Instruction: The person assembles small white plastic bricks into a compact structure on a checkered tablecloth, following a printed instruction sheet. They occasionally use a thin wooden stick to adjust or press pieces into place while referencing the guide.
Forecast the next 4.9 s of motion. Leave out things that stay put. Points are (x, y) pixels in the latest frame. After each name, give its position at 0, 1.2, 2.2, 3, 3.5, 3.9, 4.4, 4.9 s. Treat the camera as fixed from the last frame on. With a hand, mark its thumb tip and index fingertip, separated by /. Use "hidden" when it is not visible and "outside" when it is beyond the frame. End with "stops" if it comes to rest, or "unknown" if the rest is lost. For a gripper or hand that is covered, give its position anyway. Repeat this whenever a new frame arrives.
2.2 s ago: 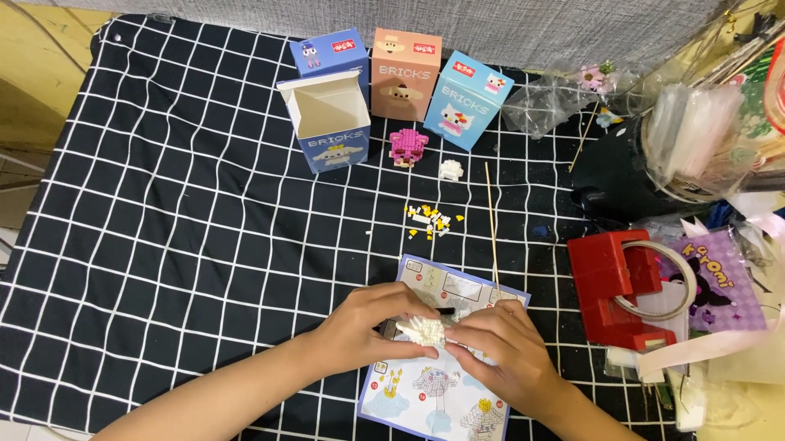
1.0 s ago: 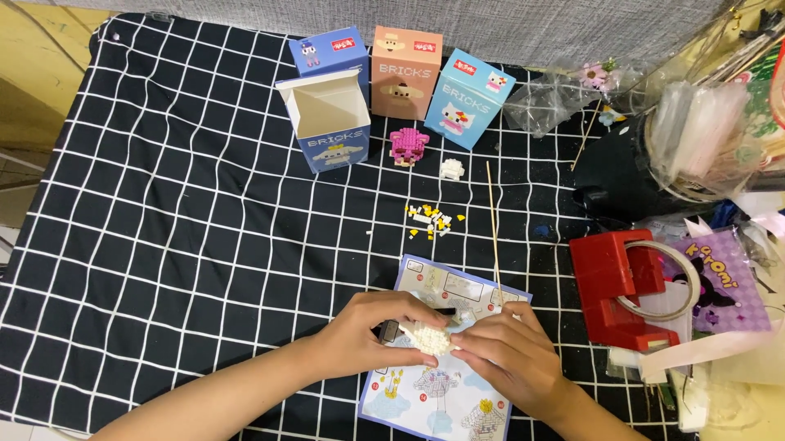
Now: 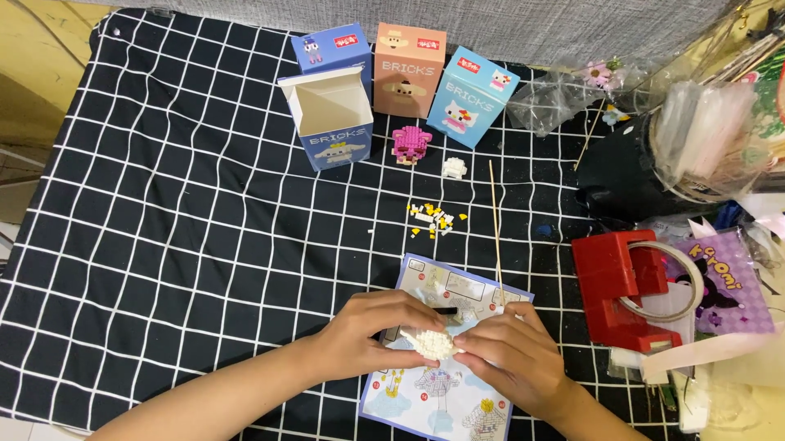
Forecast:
white brick model: (432, 344) (443, 359) (452, 372) (445, 363) (446, 354) (443, 337) stops
left hand: (434, 370)/(440, 330) (439, 385)/(450, 343) (437, 377)/(447, 368) (445, 397)/(452, 338) (441, 380)/(455, 338) (442, 360)/(448, 326) (441, 353)/(453, 331) (442, 360)/(451, 323)
right hand: (455, 354)/(459, 343) (456, 360)/(454, 346) (462, 381)/(458, 371) (462, 367)/(459, 362) (456, 356)/(451, 333) (449, 354)/(453, 331) (452, 355)/(452, 332) (457, 345)/(453, 323)

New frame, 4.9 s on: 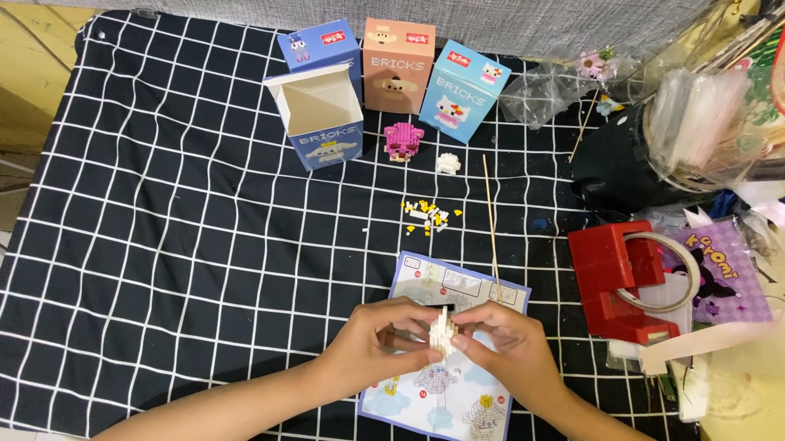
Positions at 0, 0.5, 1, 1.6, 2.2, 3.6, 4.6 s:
white brick model: (443, 333) (442, 334) (441, 334) (439, 342) (440, 350) (421, 299) (427, 306)
thin wooden stick: (491, 225) (491, 225) (491, 225) (491, 225) (491, 225) (522, 329) (520, 352)
left hand: (438, 358)/(447, 321) (439, 361)/(441, 327) (439, 360)/(429, 332) (441, 365)/(442, 332) (444, 373)/(445, 351) (419, 318)/(420, 289) (422, 325)/(416, 313)
right hand: (453, 342)/(449, 320) (454, 342)/(453, 331) (452, 344)/(454, 332) (449, 346)/(455, 337) (450, 354)/(456, 345) (488, 320)/(465, 310) (473, 332)/(458, 318)

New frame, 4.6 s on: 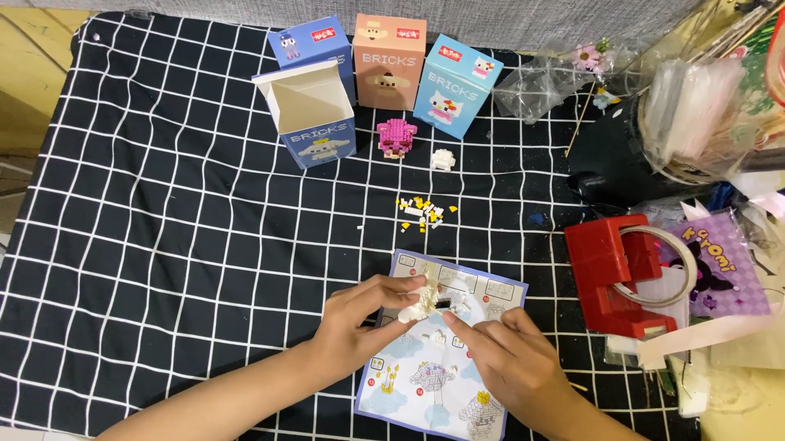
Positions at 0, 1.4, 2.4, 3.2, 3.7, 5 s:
white brick model: (420, 303) (428, 294) (423, 319) (416, 322) (427, 323) (433, 322)
thin wooden stick: (509, 348) (498, 341) (523, 273) (516, 270) stops
small black brick separator tool: (442, 304) (442, 304) (442, 304) (467, 304) (486, 304) (448, 328)
left hand: (415, 322)/(409, 310) (429, 316)/(411, 302) (430, 341)/(411, 312) (426, 338)/(420, 302) (427, 341)/(443, 310) (427, 338)/(441, 323)
right hand: (467, 328)/(451, 315) (465, 329)/(455, 308) (505, 275)/(500, 246) (445, 326)/(445, 315) (490, 315)/(479, 295) (465, 345)/(461, 336)

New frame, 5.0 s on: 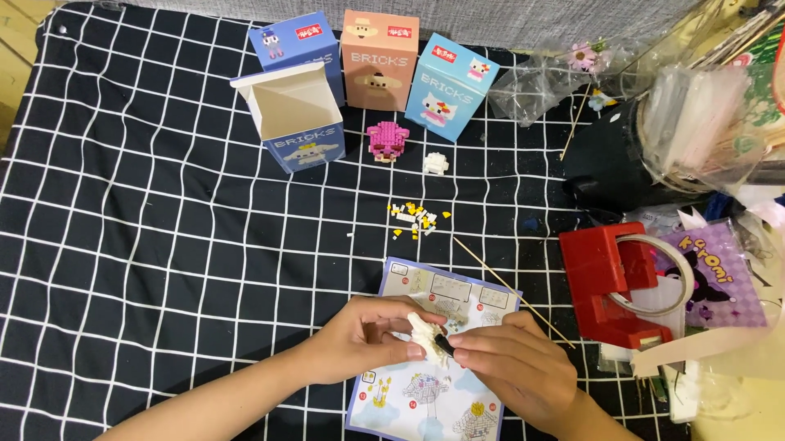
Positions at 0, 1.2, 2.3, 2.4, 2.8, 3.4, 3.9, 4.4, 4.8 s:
white brick model: (428, 338) (426, 333) (429, 341) (432, 339) (431, 346) (429, 339) (423, 331) (421, 323) (429, 332)
small black brick separator tool: (444, 344) (441, 337) (446, 343) (451, 344) (449, 347) (446, 340) (437, 332) (436, 327) (447, 328)
left hand: (422, 356)/(437, 339) (423, 349)/(438, 328) (428, 360)/(450, 331) (429, 356)/(446, 342) (430, 360)/(452, 341) (425, 348)/(446, 331) (419, 339)/(441, 314) (420, 335)/(437, 308) (421, 343)/(447, 315)
right hand: (461, 363)/(458, 354) (450, 359)/(451, 350) (467, 366)/(453, 351) (470, 365)/(457, 352) (474, 365)/(455, 350) (467, 365)/(454, 345) (456, 362)/(443, 346) (454, 346)/(440, 337) (459, 351)/(457, 337)

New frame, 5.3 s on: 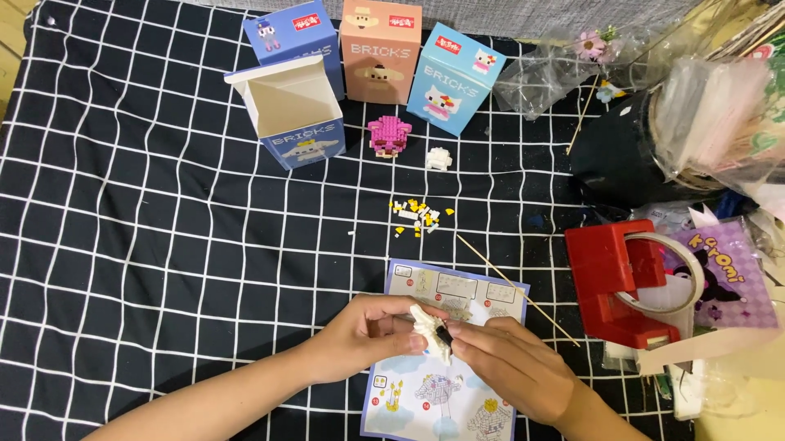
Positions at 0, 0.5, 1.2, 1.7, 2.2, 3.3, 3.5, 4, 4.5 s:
small black brick separator tool: (444, 336) (442, 328) (467, 336) (452, 338) (447, 332) (441, 331) stops
right hand: (475, 364)/(454, 347) (462, 352)/(451, 334) (478, 346)/(480, 325) (467, 361)/(465, 345) (466, 353)/(456, 343) (459, 351)/(452, 340) (457, 358)/(448, 341) (453, 351)/(446, 338) (462, 354)/(447, 341)

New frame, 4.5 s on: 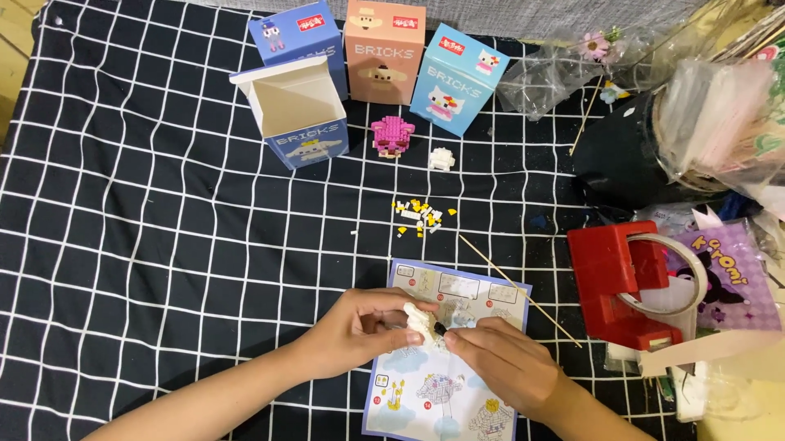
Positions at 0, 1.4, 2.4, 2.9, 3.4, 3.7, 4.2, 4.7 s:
white brick model: (422, 325) (426, 362) (430, 360) (432, 367) (439, 408) (395, 307) (418, 275) (415, 297)
small black brick separator tool: (440, 330) (453, 356) (448, 354) (446, 361) (454, 355) (509, 285) (474, 287) (468, 319)
left hand: (421, 341)/(439, 312) (420, 376)/(423, 361) (417, 371)/(432, 357) (415, 377)/(434, 365) (431, 425)/(441, 418) (405, 328)/(403, 279) (416, 303)/(417, 281) (361, 257)/(329, 254)
right hand: (464, 354)/(449, 340) (461, 374)/(470, 362) (457, 379)/(455, 368) (451, 386)/(451, 377) (469, 374)/(464, 370) (525, 299)/(523, 286) (481, 297)/(470, 282) (474, 296)/(467, 287)

